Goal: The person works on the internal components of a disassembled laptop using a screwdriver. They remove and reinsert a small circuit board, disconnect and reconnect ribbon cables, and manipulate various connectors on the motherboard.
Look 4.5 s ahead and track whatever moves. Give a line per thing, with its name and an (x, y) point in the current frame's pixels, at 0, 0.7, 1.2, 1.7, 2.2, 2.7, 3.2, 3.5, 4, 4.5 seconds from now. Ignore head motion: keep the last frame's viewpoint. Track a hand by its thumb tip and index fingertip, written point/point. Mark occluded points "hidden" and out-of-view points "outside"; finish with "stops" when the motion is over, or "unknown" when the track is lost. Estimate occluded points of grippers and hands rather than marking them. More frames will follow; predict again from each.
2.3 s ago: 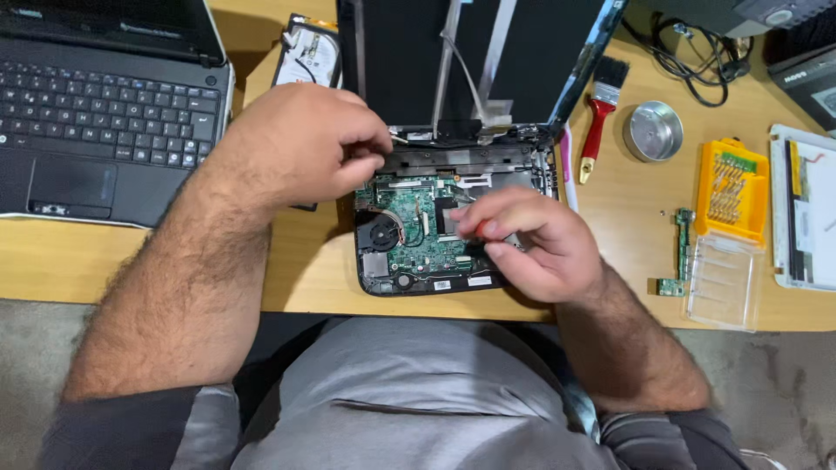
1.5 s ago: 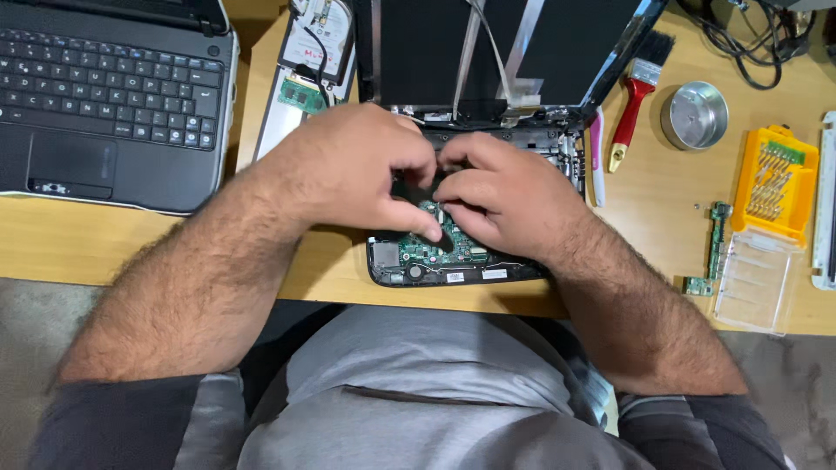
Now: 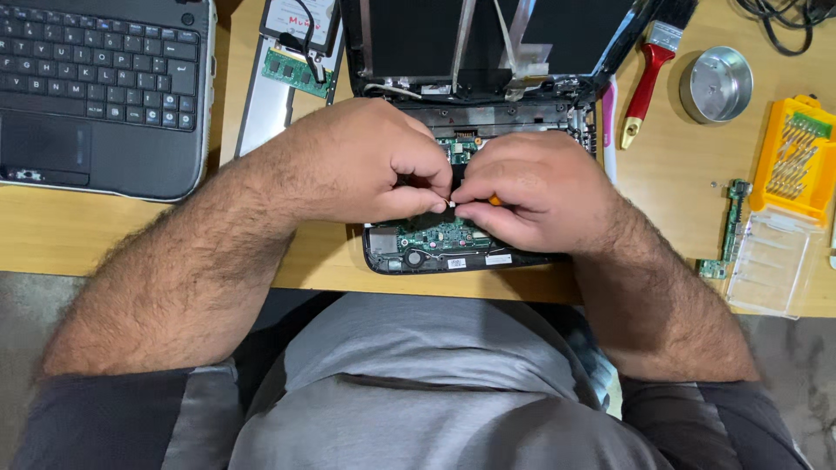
orange-handled screwdriver: (495, 200) (492, 199) (490, 199) (481, 202) (473, 202) (469, 200) (469, 201) (461, 200) (471, 202) (471, 199)
disassembled black laptop: (477, 120) (477, 120) (477, 120) (478, 125) (480, 131) (478, 132) (480, 132) (480, 129) (491, 136) (490, 138)
left hand: (447, 201)/(433, 199) (446, 206)/(437, 197) (451, 200)/(435, 194) (422, 235)/(418, 229) (429, 238)/(421, 232) (423, 240)/(410, 240) (427, 234)/(420, 237) (435, 240)/(419, 235) (439, 257)/(444, 240) (444, 262)/(435, 252)
right hand: (457, 206)/(454, 203) (460, 202)/(459, 202) (455, 205)/(468, 201) (468, 216)/(473, 208) (463, 219)/(464, 207) (467, 218)/(457, 208) (467, 218)/(463, 211) (461, 224)/(461, 212) stops

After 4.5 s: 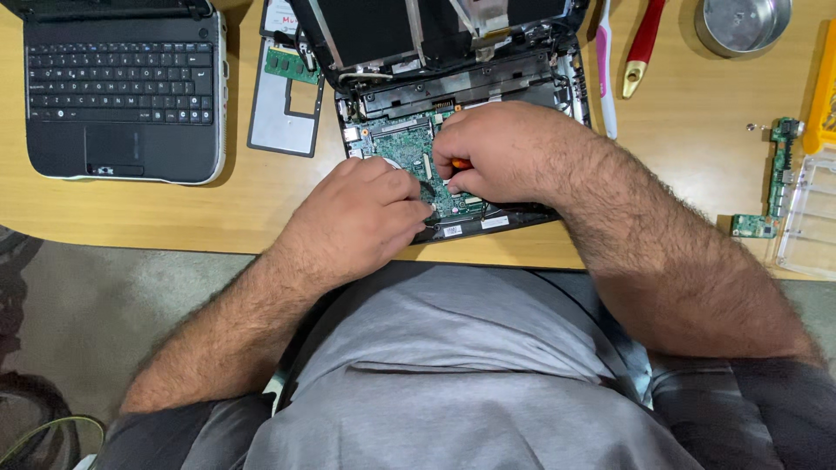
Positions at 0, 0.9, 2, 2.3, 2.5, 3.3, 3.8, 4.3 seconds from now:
orange-handled screwdriver: (460, 163) (459, 163) (462, 136) (472, 136) hidden hidden hidden hidden
disassembled black laptop: (455, 94) (451, 82) (474, 47) (470, 47) (473, 43) (465, 40) stops
left hand: (427, 222)/(420, 213) (433, 242)/(428, 192) outside outside (344, 11)/outside (381, 120)/(378, 119) (400, 122)/(387, 118) (402, 119)/(399, 115)
right hand: (450, 186)/(454, 176) (450, 188)/(451, 173) (459, 153)/(460, 149) (460, 153)/(459, 151) (458, 159)/(460, 148) (427, 161)/(432, 144) (425, 155)/(429, 147) (426, 149)/(432, 139)

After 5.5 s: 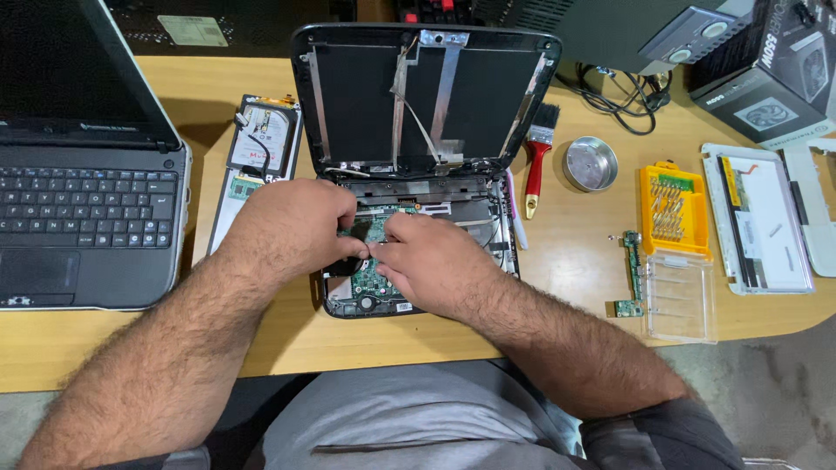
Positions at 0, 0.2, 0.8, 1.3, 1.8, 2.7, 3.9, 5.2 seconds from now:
left hand: (354, 250)/(342, 233) (360, 248)/(343, 232) (314, 138)/(302, 148) (309, 132)/(295, 145) (303, 129)/(290, 141) (244, 106)/(232, 125) (314, 193)/(308, 172) (279, 154)/(252, 158)
right hand: (378, 268)/(382, 258) (378, 265)/(376, 252) (401, 243)/(384, 229) (426, 238)/(392, 236) (421, 235)/(394, 237) (432, 227)/(428, 210) (409, 219)/(407, 210) (346, 213)/(326, 174)

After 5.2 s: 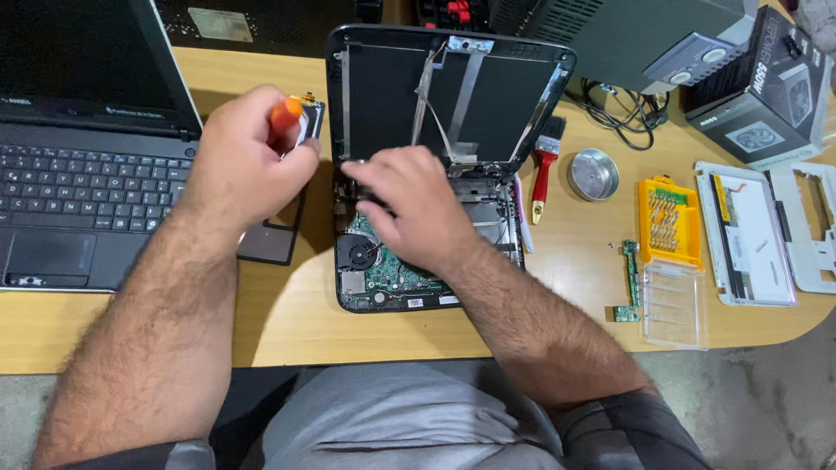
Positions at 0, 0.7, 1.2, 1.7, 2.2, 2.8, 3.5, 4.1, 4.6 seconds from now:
orange-handled screwdriver: (285, 115) (327, 133) (328, 140) (346, 170) (346, 165) (342, 168) stops
left hand: (304, 145)/(280, 147) (329, 193)/(323, 162) (327, 194)/(322, 167) (332, 180)/(329, 172) (330, 178)/(324, 179) (340, 192)/(333, 166) stops
right hand: (363, 207)/(347, 168) (353, 200)/(355, 191) (356, 208)/(347, 192) (349, 210)/(344, 203) (352, 203)/(352, 196) (354, 203)/(360, 196) stops

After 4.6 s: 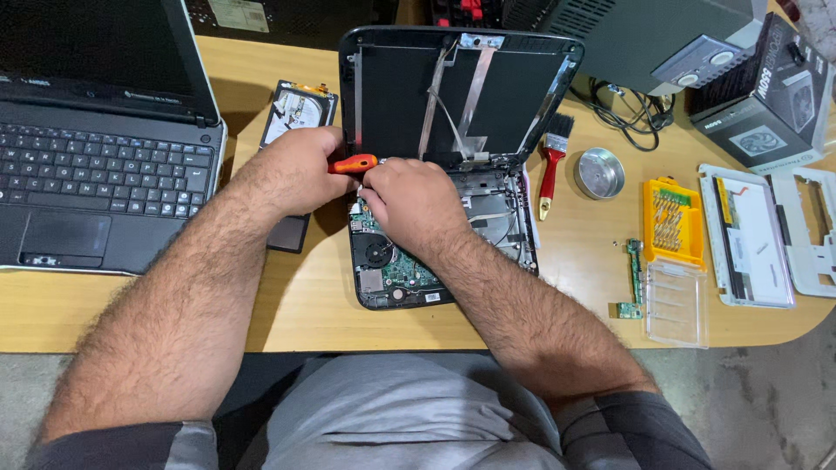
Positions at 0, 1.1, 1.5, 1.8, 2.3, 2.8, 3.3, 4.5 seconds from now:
orange-handled screwdriver: (354, 164) (353, 162) (351, 159) (331, 149) (341, 147) (341, 149) (341, 150) (339, 137)
left hand: (353, 184)/(346, 157) (355, 183)/(346, 157) (358, 183)/(345, 162) (339, 174)/(322, 167) (347, 184)/(334, 175) (343, 192)/(334, 179) (343, 197)/(334, 185) (342, 174)/(330, 163)

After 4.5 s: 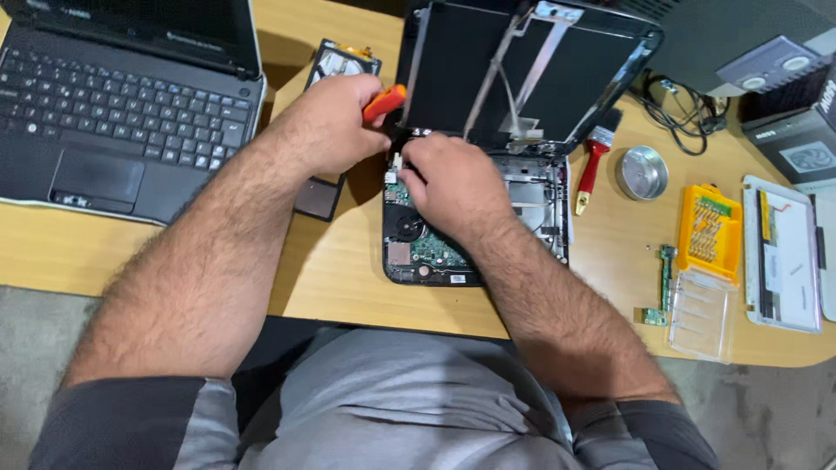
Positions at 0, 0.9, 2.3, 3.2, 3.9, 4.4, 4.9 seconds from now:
orange-handled screwdriver: (384, 103) (395, 104) (393, 120) (393, 133) stops
left hand: (382, 144)/(372, 131) (380, 149)/(375, 130) (377, 165)/(380, 126) stops

